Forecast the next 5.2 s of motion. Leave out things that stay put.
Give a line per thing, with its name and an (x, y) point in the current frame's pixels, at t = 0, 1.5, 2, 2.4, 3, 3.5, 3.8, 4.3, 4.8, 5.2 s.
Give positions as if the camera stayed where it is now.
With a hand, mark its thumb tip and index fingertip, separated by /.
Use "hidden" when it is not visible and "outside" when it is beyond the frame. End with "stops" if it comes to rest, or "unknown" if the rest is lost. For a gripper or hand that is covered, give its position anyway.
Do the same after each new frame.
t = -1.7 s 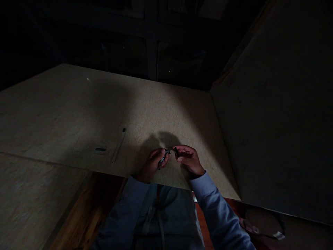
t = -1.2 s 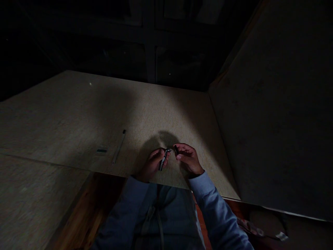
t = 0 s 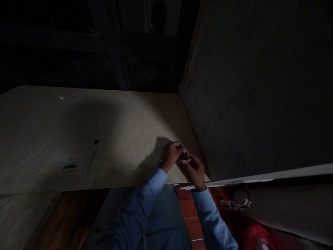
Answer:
dark razor blade cartridge: (185, 156) (147, 163) (112, 178) (120, 180) (126, 176) (130, 174) (133, 170) (145, 157) stops
left hand: (183, 147)/(182, 149) (119, 159)/(122, 156) (113, 179)/(115, 167) (115, 179)/(119, 175) (122, 176)/(127, 171) (126, 175)/(130, 169) (130, 173)/(132, 164) (100, 161)/(101, 158) (93, 164)/(95, 161) (91, 165)/(90, 161)
right hand: (182, 161)/(185, 154) (145, 170)/(145, 158) (115, 184)/(109, 172) (122, 184)/(117, 175) (128, 179)/(122, 172) (132, 176)/(125, 173) (135, 172)/(129, 167) (146, 160)/(144, 156) (146, 159)/(144, 155) (144, 161)/(142, 155)

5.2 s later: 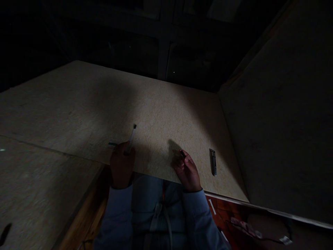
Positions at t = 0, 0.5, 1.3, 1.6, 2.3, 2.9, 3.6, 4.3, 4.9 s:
white toothbrush with dark bristles: (131, 141) (128, 141) (151, 144) (160, 149) (154, 148) (167, 156) (171, 161) stops
left hand: (134, 148)/(131, 143) (128, 148)/(125, 144) (146, 155)/(145, 153) (170, 167)/(165, 150) (157, 148)/(160, 150) (167, 153)/(172, 162) (175, 153)/(174, 163) stops

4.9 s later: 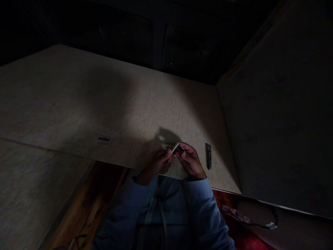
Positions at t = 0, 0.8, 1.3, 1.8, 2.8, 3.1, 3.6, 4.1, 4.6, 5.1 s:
dark razor blade cartridge: (180, 149) (179, 149) (180, 151) (181, 151) (179, 151) (179, 151) (177, 150) (172, 147) stops
white toothbrush with dark bristles: (168, 158) (167, 156) (169, 160) (167, 158) (167, 159) (167, 160) (165, 159) (161, 153) stops
left hand: (171, 150)/(168, 161) (170, 149)/(169, 160) (171, 155)/(167, 167) (170, 154)/(167, 165) (169, 154)/(170, 163) (169, 155)/(170, 164) (168, 154)/(166, 164) (173, 149)/(168, 155) (172, 149)/(170, 154) (172, 150)/(167, 155)
right hand: (182, 154)/(178, 144) (182, 156)/(179, 144) (180, 157)/(178, 146) (184, 158)/(179, 146) (180, 158)/(176, 146) (180, 158)/(176, 147) (178, 157)/(175, 146) (168, 155)/(171, 145) (168, 155)/(172, 145) (171, 154)/(172, 147)

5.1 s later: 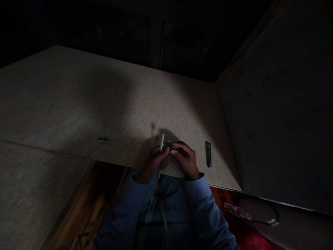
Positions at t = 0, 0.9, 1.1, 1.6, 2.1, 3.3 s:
white toothbrush with dark bristles: (160, 153) (158, 153) (157, 153) (159, 153) (160, 156) (165, 159)
left hand: (171, 149)/(166, 153) (167, 147)/(161, 152) (167, 147)/(162, 151) (168, 148)/(164, 154) (162, 148)/(163, 161) (168, 152)/(167, 166)
right hand: (171, 153)/(171, 146) (173, 152)/(175, 148) (172, 153)/(173, 149) (169, 161)/(167, 148) (178, 155)/(174, 145) (180, 154)/(175, 144)

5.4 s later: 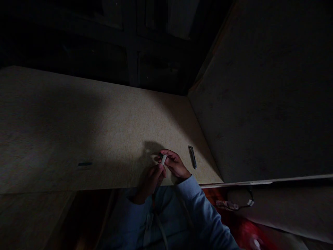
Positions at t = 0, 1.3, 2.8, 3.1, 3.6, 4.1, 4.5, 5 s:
dark razor blade cartridge: (164, 157) (207, 159) (202, 155) stops
white toothbrush with dark bristles: hidden (159, 170) (160, 169) (161, 169) (163, 170) (162, 171) (175, 176) (208, 176)
right hand: (165, 161)/(161, 153) (209, 162)/(206, 160) (204, 156)/(202, 155) (203, 156)/(202, 156) (203, 158)/(202, 156) (197, 163)/(195, 162) (198, 176)/(195, 173) (203, 180)/(200, 174)

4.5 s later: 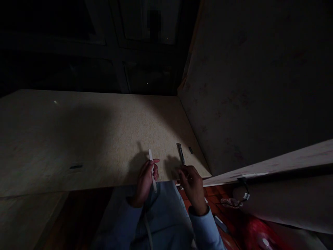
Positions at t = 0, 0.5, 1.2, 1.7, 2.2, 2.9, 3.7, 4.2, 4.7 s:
metal razor handle: (181, 154) (181, 154) (181, 154) (181, 154) (181, 154) (181, 154) (177, 154) (171, 156) (168, 157)
white toothbrush with dark bristles: (153, 172) (182, 169) (199, 155) (198, 156) stops
razor cartridge in clear plastic case: (76, 167) (76, 167) (76, 167) (76, 167) (76, 167) (82, 166) (135, 154) (150, 154) (151, 155)
left hand: (154, 161)/(158, 161) (186, 160)/(185, 159) (159, 165)/(160, 163) (102, 171)/(108, 169) (82, 172)/(68, 168) (86, 169)/(77, 166) (138, 158)/(131, 153) (155, 158)/(146, 150) (155, 159)/(149, 149)
right hand: (179, 171)/(179, 168) (182, 174)/(181, 169) (197, 157)/(194, 158) (199, 161)/(198, 159) (185, 162)/(189, 157) (184, 162)/(184, 159) (175, 157)/(178, 151) (170, 158)/(170, 155) (166, 159)/(168, 154)

